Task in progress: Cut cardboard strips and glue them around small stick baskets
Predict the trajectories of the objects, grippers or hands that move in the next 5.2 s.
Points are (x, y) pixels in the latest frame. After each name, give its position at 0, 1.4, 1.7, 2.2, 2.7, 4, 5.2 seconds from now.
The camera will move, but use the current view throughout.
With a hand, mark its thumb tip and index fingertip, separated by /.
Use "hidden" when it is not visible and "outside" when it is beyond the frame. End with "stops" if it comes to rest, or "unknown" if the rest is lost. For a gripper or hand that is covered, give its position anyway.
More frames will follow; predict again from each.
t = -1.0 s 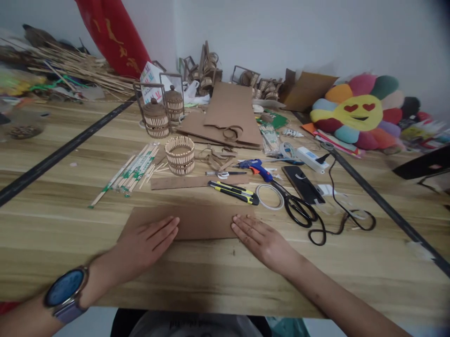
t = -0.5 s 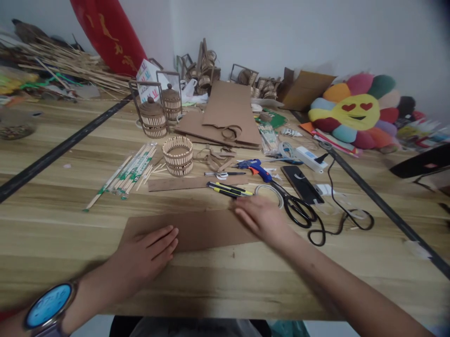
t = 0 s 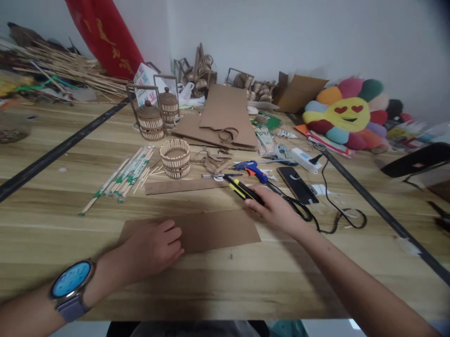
wide cardboard strip: (191, 232) (189, 233) (181, 229) (178, 227) (177, 221) (189, 214) (186, 223)
yellow and black utility knife: (243, 191) (287, 244) (283, 245) (278, 252) (272, 243) (269, 228) (265, 233)
left hand: (186, 243)/(172, 252) (222, 248)/(227, 229) (211, 246)/(227, 236) (210, 247)/(228, 241) (211, 237)/(228, 229) (221, 227)/(231, 216) (214, 232)/(226, 215)
right hand: (246, 200)/(243, 194) (292, 257)/(281, 239) (288, 253)/(273, 237) (285, 258)/(266, 240) (279, 252)/(262, 233) (272, 237)/(262, 221) (270, 242)/(260, 225)

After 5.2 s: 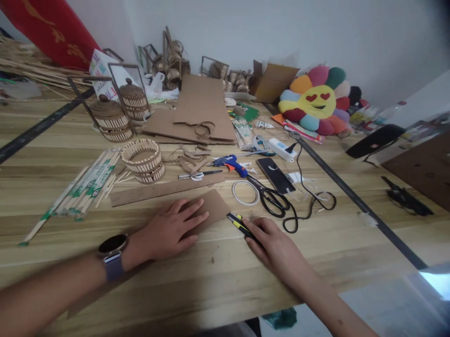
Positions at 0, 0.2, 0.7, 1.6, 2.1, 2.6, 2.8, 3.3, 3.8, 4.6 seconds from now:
wide cardboard strip: (158, 234) (151, 257) (151, 257) (151, 257) (151, 257) (151, 257) (151, 257) (151, 257) (151, 257) (157, 254)
yellow and black utility knife: (245, 229) (245, 230) (239, 236) (230, 239) (223, 248) (219, 246) (216, 249) (209, 258) (201, 262) (195, 268)
left hand: (195, 236)/(207, 216) (196, 237)/(208, 216) (196, 231)/(207, 215) (194, 228)/(207, 214) (194, 229)/(207, 215) (186, 225)/(202, 215) (187, 225)/(201, 215) (186, 224)/(202, 214) (186, 223)/(201, 214) (192, 221)/(206, 211)
right hand: (251, 236)/(241, 221) (250, 238)/(241, 222) (244, 243)/(235, 226) (236, 249)/(229, 231) (231, 257)/(223, 238) (227, 257)/(217, 237) (225, 260)/(216, 241) (216, 265)/(208, 247) (208, 269)/(202, 252) (205, 276)/(195, 257)

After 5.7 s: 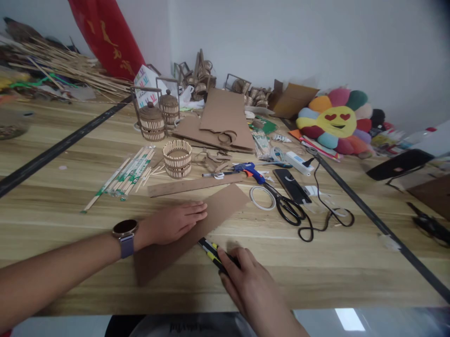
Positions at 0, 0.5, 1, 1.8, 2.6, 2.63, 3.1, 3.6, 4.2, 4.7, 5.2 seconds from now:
wide cardboard strip: (195, 232) (195, 232) (195, 232) (195, 232) (195, 232) (195, 232) (195, 232) (195, 232) (205, 218) (190, 196) (186, 212)
yellow and black utility knife: (217, 258) (211, 263) (202, 270) (180, 284) (177, 282) (176, 282) (177, 279) (174, 293) (228, 270) (242, 270) (242, 270)
left hand: (195, 222)/(208, 216) (195, 222)/(208, 216) (195, 222)/(208, 215) (196, 222)/(208, 216) (196, 223)/(208, 216) (196, 223)/(208, 216) (196, 223)/(208, 217) (196, 224)/(208, 217) (198, 229)/(209, 206) (183, 212)/(194, 189) (173, 204)/(191, 198)
right hand: (226, 270)/(216, 248) (218, 274)/(211, 254) (212, 280)/(204, 262) (186, 289)/(179, 274) (188, 288)/(177, 274) (188, 287)/(177, 274) (189, 282)/(179, 273) (188, 295)/(177, 283) (239, 291)/(228, 263) (223, 217)/(220, 216) (255, 178)/(246, 179)

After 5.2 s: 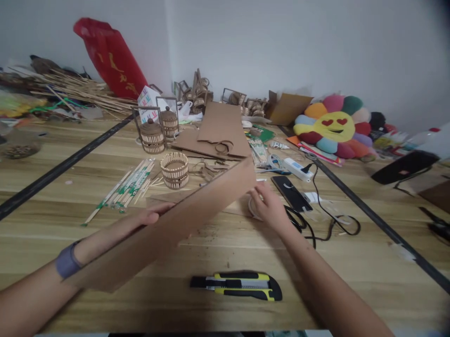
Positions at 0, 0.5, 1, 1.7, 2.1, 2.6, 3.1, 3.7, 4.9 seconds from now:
wide cardboard strip: (179, 223) (185, 247) (190, 229) (196, 239) stops
narrow cardboard strip: (196, 193) (196, 193) (196, 193) (203, 192) (203, 192) (202, 185) (199, 221) stops
left hand: (164, 215)/(185, 208) (182, 235)/(199, 240) (155, 254)/(179, 225) (197, 198)/(199, 198) (196, 197)/(199, 197) (198, 184)/(202, 186) (188, 223)/(195, 225) (176, 242)/(181, 229) (144, 235)/(151, 231)
right hand: (250, 187)/(241, 188) (251, 209)/(250, 213) (261, 206)/(258, 206) (223, 212)/(221, 213) (222, 213)/(219, 212) (222, 213)/(219, 210) (243, 223)/(238, 208) (238, 237)/(233, 220) (252, 224)/(243, 216)

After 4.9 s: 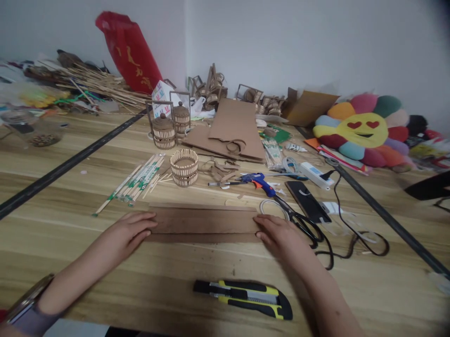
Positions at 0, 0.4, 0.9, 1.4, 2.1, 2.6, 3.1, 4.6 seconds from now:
narrow cardboard strip: (204, 222) (204, 225) (193, 224) (199, 224) stops
left hand: (150, 230)/(158, 227) (147, 240)/(154, 233) (133, 228)/(145, 220) (141, 236)/(149, 230) (139, 234)/(150, 233) stops
right hand: (261, 231)/(252, 221) (260, 236)/(252, 230) (254, 233)/(248, 228) (256, 233)/(251, 228) (257, 236)/(250, 231) stops

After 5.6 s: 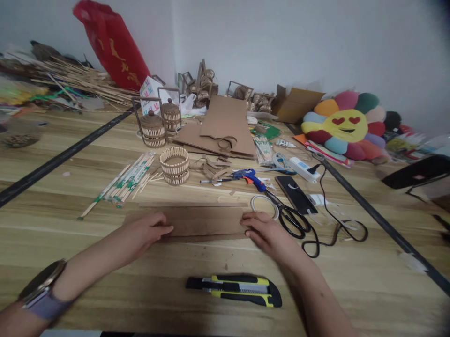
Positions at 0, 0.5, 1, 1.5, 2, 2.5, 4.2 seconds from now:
narrow cardboard strip: (193, 223) (204, 220) stops
black pen: (222, 180) (222, 180) (222, 180) (222, 180) (222, 180) (222, 183) (245, 231)
left hand: (158, 230)/(173, 233) (197, 232)/(210, 231) (195, 235)/(209, 231) (195, 233)/(209, 231) (194, 232)/(207, 232) (198, 233)/(211, 232) unknown
right hand: (248, 230)/(240, 226) (248, 230)/(240, 227) (246, 230)/(239, 227) (246, 230)/(239, 227) (243, 206)/(240, 205) (229, 184)/(228, 184) (228, 237)/(231, 236)

